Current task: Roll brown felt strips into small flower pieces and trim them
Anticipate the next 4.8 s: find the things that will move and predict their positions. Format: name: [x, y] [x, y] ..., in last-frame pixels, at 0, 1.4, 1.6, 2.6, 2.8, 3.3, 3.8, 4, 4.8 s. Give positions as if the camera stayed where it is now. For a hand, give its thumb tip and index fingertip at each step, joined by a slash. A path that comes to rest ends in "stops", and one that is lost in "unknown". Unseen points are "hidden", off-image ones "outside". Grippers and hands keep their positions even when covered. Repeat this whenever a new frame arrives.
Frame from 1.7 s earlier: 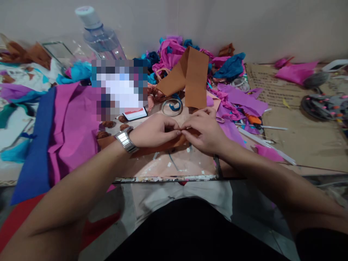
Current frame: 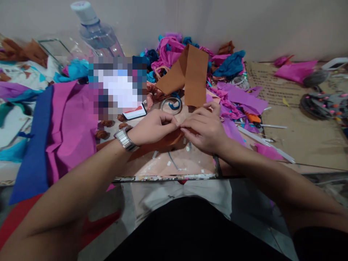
brown felt strip with rolled edge: [166, 142] [169, 142] [169, 141] [168, 140] [169, 140] [170, 140] [173, 139] [175, 138] [181, 136]
left hand: [179, 126]/[175, 134] [178, 131]/[174, 137] [179, 128]/[174, 136] [180, 125]/[170, 134] [180, 125]/[173, 134] [180, 125]/[176, 133] [182, 126]/[179, 132] [181, 127]/[179, 132] [182, 126]/[182, 128]

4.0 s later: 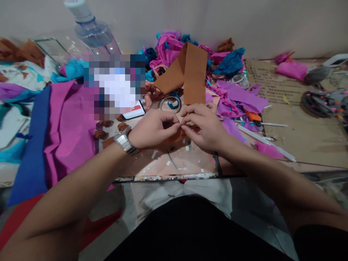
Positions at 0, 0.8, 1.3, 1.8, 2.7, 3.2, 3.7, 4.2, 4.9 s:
brown felt strip with rolled edge: [174, 138] [181, 135] [183, 135] [184, 135] [178, 144] [178, 144] [176, 140] [175, 137] [172, 120]
left hand: [180, 126]/[179, 131] [181, 125]/[181, 127] [181, 128]/[184, 128] [182, 131]/[183, 131] [178, 142]/[169, 144] [176, 142]/[170, 144] [176, 132]/[173, 137] [172, 130]/[168, 135] [152, 122]/[146, 127]
right hand: [184, 125]/[183, 127] [185, 124]/[186, 128] [187, 125]/[188, 129] [187, 126]/[187, 129] [180, 135]/[180, 136] [180, 135]/[181, 137] [184, 130]/[185, 133] [187, 129]/[189, 132] [209, 114]/[210, 114]

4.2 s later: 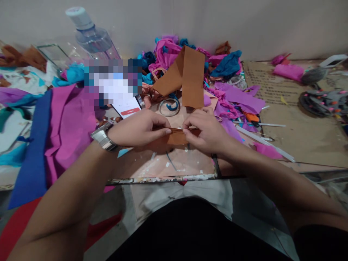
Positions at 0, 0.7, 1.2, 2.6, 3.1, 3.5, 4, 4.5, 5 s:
brown felt strip with rolled edge: [174, 138] [171, 122] [172, 144] [164, 146] [161, 146] [163, 147] [163, 147] [162, 146] [165, 144]
left hand: [170, 132]/[167, 137] [151, 124]/[145, 129] [173, 135]/[171, 136] [178, 136]/[171, 144] [170, 138]/[169, 143] [168, 140]/[170, 146] [169, 141]/[169, 144] [176, 135]/[171, 142] [176, 134]/[171, 140]
right hand: [185, 130]/[187, 133] [207, 115]/[208, 115] [182, 132]/[182, 135] [179, 133]/[177, 133] [180, 135]/[176, 135] [181, 136]/[173, 136] [181, 137]/[172, 136] [180, 134]/[176, 134] [180, 133]/[178, 134]

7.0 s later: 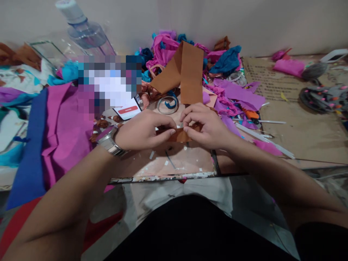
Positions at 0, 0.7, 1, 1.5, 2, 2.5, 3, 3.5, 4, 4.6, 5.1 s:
brown felt strip with rolled edge: [178, 136] [177, 139] [176, 140] [175, 134] [174, 126] [175, 140] [170, 144] [165, 145] [162, 146] [160, 148] [166, 143]
left hand: [173, 133]/[174, 135] [175, 134]/[172, 138] [174, 136]/[169, 141] [167, 130]/[165, 136] [158, 124]/[161, 123] [173, 137]/[167, 142] [176, 137]/[169, 143] [175, 136]/[174, 142] [171, 138]/[173, 140] [175, 140]/[173, 144] [171, 137]/[172, 144]
right hand: [185, 128]/[187, 131] [183, 130]/[184, 133] [182, 132]/[184, 133] [188, 127]/[190, 129] [191, 122]/[193, 124] [182, 135]/[181, 133] [178, 133]/[178, 133] [179, 131]/[177, 131] [180, 134]/[176, 134] [182, 134]/[177, 133] [180, 132]/[178, 133]

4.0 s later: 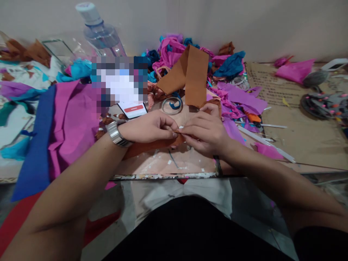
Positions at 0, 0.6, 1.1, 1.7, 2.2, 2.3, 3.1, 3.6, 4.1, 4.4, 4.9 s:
brown felt strip with rolled edge: [166, 144] [164, 147] [171, 142] [174, 139] [175, 140] [175, 139] [171, 140] [171, 140] [177, 139] [181, 137] [183, 137]
left hand: [176, 137]/[177, 139] [180, 139]/[177, 143] [176, 136]/[176, 143] [162, 135]/[173, 141] [168, 139]/[175, 142] [169, 138]/[173, 142] [182, 131]/[173, 138] stops

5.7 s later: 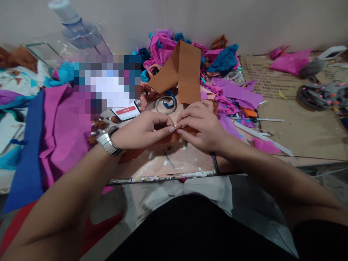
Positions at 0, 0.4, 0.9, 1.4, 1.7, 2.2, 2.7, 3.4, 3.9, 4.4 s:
brown felt strip with rolled edge: [173, 138] [176, 138] [180, 137] [180, 137] [180, 137] [179, 136] [179, 137] [175, 134] [173, 129] [175, 130]
left hand: [176, 130]/[172, 136] [177, 132]/[172, 137] [177, 133]/[175, 135] [177, 133]/[177, 135] [175, 132]/[175, 134] [175, 132]/[174, 135] [176, 135]/[174, 139] [170, 134]/[164, 142] [161, 129]/[156, 138] [167, 135]/[167, 133]
right hand: [179, 129]/[177, 129] [179, 130]/[179, 131] [180, 130]/[181, 134] [182, 131]/[182, 133] [180, 130]/[180, 132] [178, 130]/[178, 130] [181, 131]/[182, 133] [185, 129]/[189, 131] [191, 122]/[196, 124] [184, 126]/[186, 127]

